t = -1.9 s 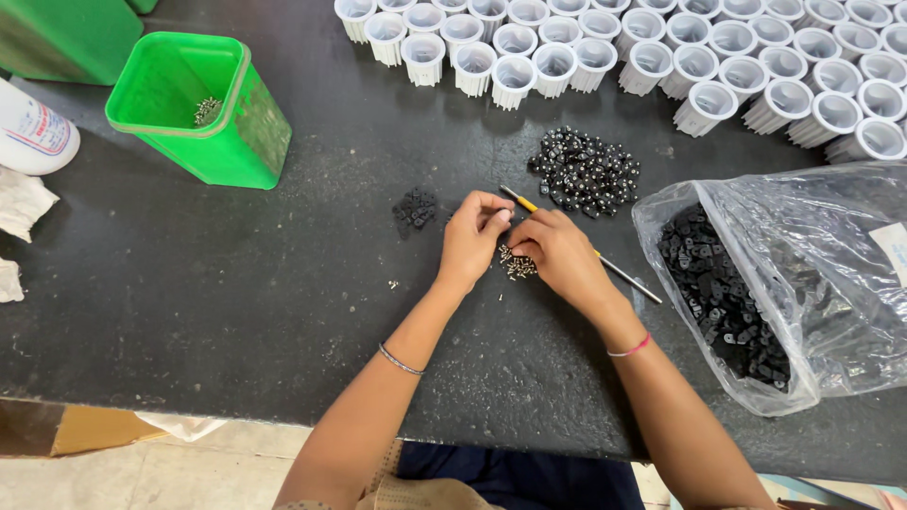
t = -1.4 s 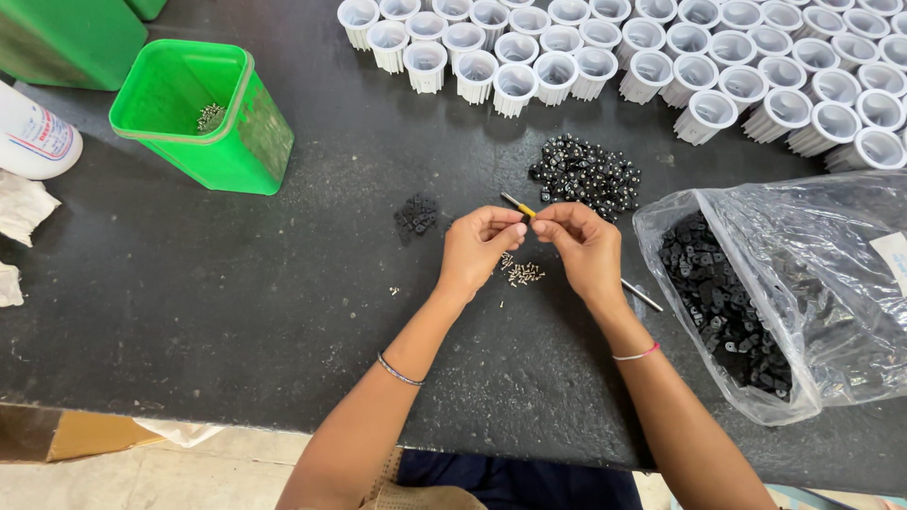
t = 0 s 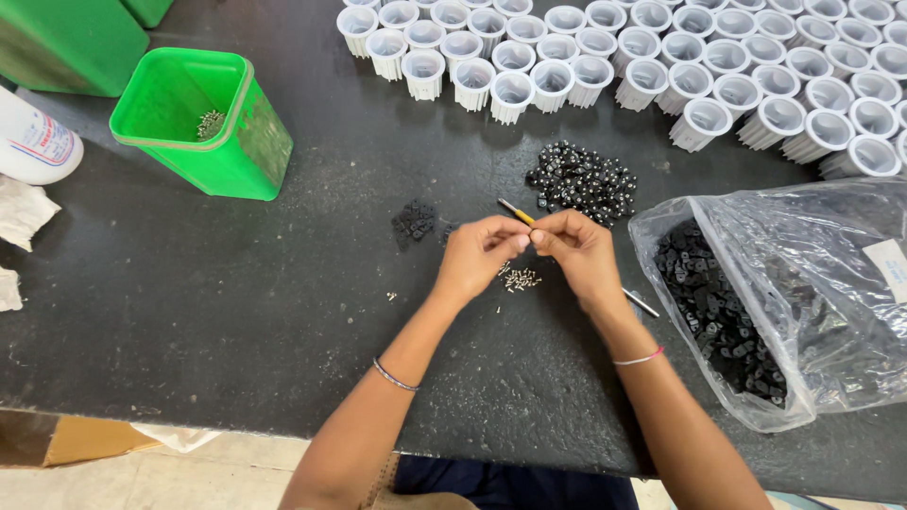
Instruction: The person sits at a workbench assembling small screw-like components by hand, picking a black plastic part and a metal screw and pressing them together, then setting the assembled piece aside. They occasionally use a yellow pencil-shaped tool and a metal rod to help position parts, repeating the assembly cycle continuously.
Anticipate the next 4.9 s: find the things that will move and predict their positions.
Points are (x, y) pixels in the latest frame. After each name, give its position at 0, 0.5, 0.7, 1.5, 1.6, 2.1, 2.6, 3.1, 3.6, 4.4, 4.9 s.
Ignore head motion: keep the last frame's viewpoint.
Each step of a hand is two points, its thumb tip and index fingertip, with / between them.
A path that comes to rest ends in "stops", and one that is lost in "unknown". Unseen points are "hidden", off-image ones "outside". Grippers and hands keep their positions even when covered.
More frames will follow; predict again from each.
small black plastic part: (530, 234) (572, 211) hidden hidden hidden hidden hidden hidden hidden hidden hidden
small black plastic part: hidden hidden hidden (485, 222) (491, 217) (521, 226) (480, 199) (507, 216) (527, 229) (534, 232) (493, 201)
left hand: (522, 239)/(523, 228) (396, 178)/(393, 170) (433, 204)/(429, 198) (481, 226)/(475, 219) (491, 221)/(488, 210) (514, 231)/(518, 220) (477, 206)/(479, 193) (502, 222)/(503, 209) (520, 236)/(519, 227) (531, 239)/(532, 226) (487, 204)/(491, 196)
right hand: (534, 234)/(535, 228) (580, 204)/(578, 195) (557, 219)/(552, 209) (512, 264)/(503, 255) (516, 261)/(506, 253) (523, 257)/(520, 248) (521, 263)/(514, 252) (522, 248)/(525, 242) (536, 229)/(544, 224) (543, 227)/(544, 225) (509, 262)/(507, 252)

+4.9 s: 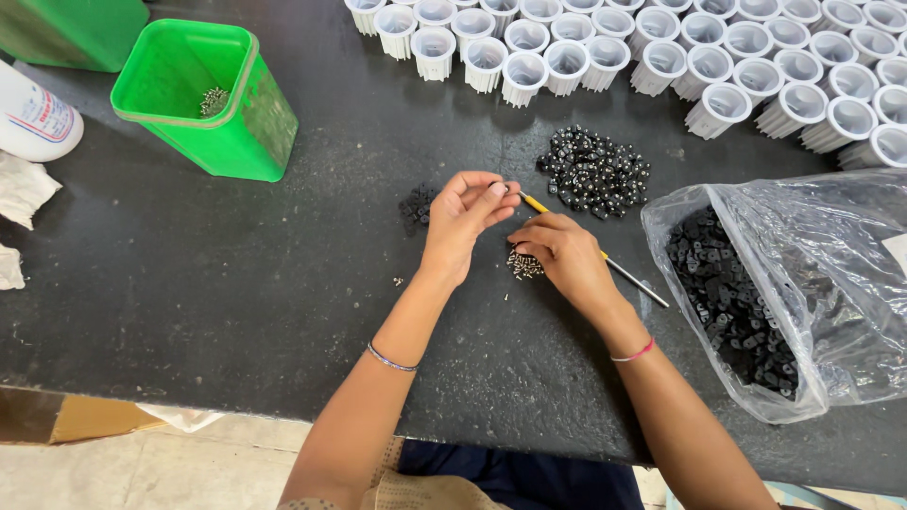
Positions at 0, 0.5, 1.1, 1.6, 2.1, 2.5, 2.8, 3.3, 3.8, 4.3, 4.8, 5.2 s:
small black plastic part: (503, 186) (527, 206) (536, 216) (541, 223) (546, 226) (582, 192) hidden hidden hidden hidden hidden hidden
left hand: (497, 188)/(500, 180) (520, 212)/(520, 204) (528, 222)/(527, 219) (534, 228)/(532, 224) (540, 232)/(536, 226) (468, 180)/(467, 173) (415, 178)/(409, 171) (450, 198)/(453, 184) (467, 226)/(463, 213) (462, 233)/(454, 223) (468, 228)/(455, 221) (474, 217)/(461, 214)
right hand: (518, 248)/(516, 238) (545, 214)/(551, 209) (544, 216)/(551, 210) (548, 222)/(548, 215) (551, 222)/(553, 219) (586, 191)/(588, 182) (597, 184)/(598, 176) (561, 205)/(558, 196) (556, 221)/(554, 212) (543, 288)/(536, 251) (489, 278)/(500, 235) (487, 303)/(490, 263)

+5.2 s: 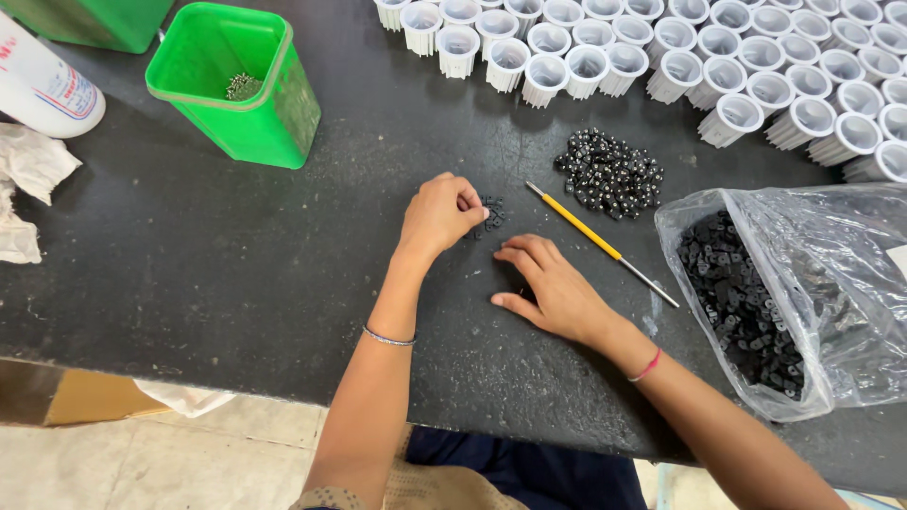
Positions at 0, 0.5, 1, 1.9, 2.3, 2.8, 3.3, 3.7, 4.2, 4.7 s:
small black plastic part: hidden (473, 176) (492, 176) (534, 213) (538, 216) (557, 232) (563, 233) (564, 232) (532, 209) (529, 203)
left hand: (485, 213)/(472, 209) (476, 178)/(464, 178) (487, 177)/(489, 171) (527, 208)/(530, 208) (533, 222)/(536, 213) (551, 239)/(549, 231) (557, 241)/(557, 234) (561, 242)/(562, 232) (523, 214)/(521, 212) (518, 205)/(527, 196)
right hand: (498, 297)/(501, 258) (526, 244)/(522, 234) (568, 224)/(565, 213) (563, 249)/(565, 241) (575, 232)/(578, 223) (571, 238)/(574, 231) (573, 237)/(566, 226) (575, 236)/(568, 226) (562, 242)/(560, 225) (560, 236)/(562, 230)

